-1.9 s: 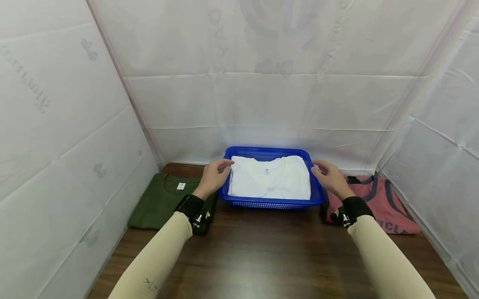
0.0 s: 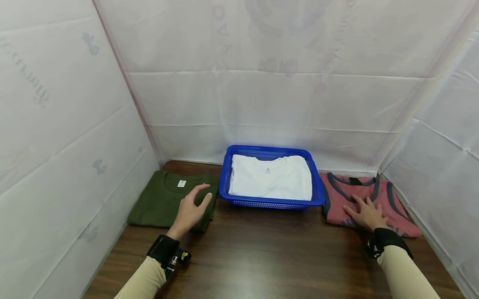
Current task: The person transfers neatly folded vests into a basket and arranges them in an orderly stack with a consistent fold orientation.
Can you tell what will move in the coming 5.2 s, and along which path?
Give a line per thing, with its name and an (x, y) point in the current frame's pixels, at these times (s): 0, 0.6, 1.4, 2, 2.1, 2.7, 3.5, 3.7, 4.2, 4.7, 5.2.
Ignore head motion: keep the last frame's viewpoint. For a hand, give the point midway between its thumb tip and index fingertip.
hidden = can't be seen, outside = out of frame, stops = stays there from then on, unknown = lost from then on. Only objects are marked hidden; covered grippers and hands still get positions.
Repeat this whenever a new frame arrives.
red vest with dark trim: (367, 203) (368, 205) (368, 208) (368, 217) (369, 218) (367, 231) (367, 236) stops

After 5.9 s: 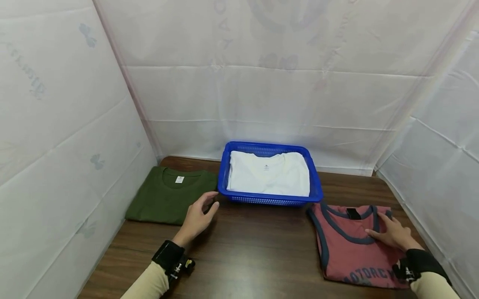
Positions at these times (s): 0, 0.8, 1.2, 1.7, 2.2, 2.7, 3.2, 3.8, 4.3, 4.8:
red vest with dark trim: (363, 244) (345, 251) (330, 252) (315, 251) (302, 251) (288, 251) (272, 251) (265, 252) stops
left hand: (212, 199) (219, 206) (220, 208) (220, 210) (221, 212) (221, 214) (220, 215) (217, 212) (222, 215) (225, 220)
right hand: (369, 222) (351, 227) (340, 227) (328, 226) (319, 227) (308, 228) (295, 227) (288, 227) (290, 221) (286, 223)

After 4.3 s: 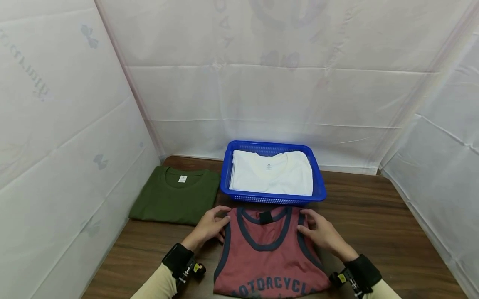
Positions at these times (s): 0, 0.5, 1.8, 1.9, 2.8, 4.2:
red vest with dark trim: (269, 251) (268, 251) (268, 250) (268, 250) (268, 251) (271, 236)
left hand: (225, 214) (228, 219) (226, 221) (226, 221) (226, 224) (221, 214)
right hand: (293, 221) (289, 223) (294, 226) (294, 227) (295, 225) (310, 217)

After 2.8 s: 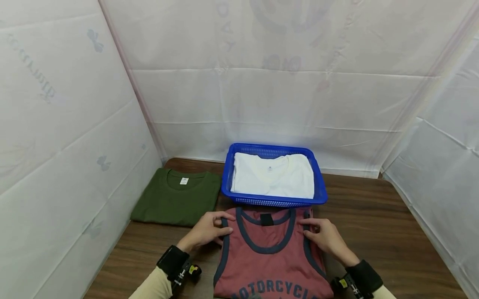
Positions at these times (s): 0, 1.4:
red vest with dark trim: (269, 253) (272, 239)
left hand: (228, 226) (223, 216)
right hand: (297, 228) (311, 220)

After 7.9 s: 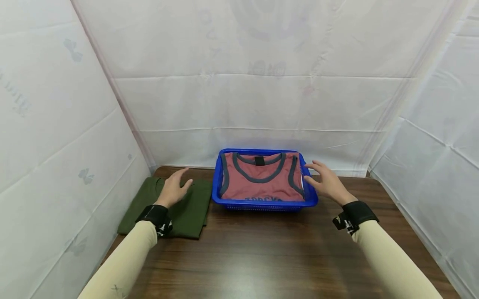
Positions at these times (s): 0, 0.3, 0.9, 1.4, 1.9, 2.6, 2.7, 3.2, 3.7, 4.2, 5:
folded dark green shirt: (166, 208) (166, 208) (167, 207) (167, 207) (167, 212) (169, 226) (169, 228) (175, 236) (181, 244) (181, 243) (195, 247)
left hand: (183, 175) (171, 182) (161, 193) (161, 194) (162, 199) unknown
right hand: (301, 173) (309, 177) (318, 188) (316, 195) (315, 200) (315, 203) (315, 203) (313, 206) (313, 207) (313, 208) (306, 215)

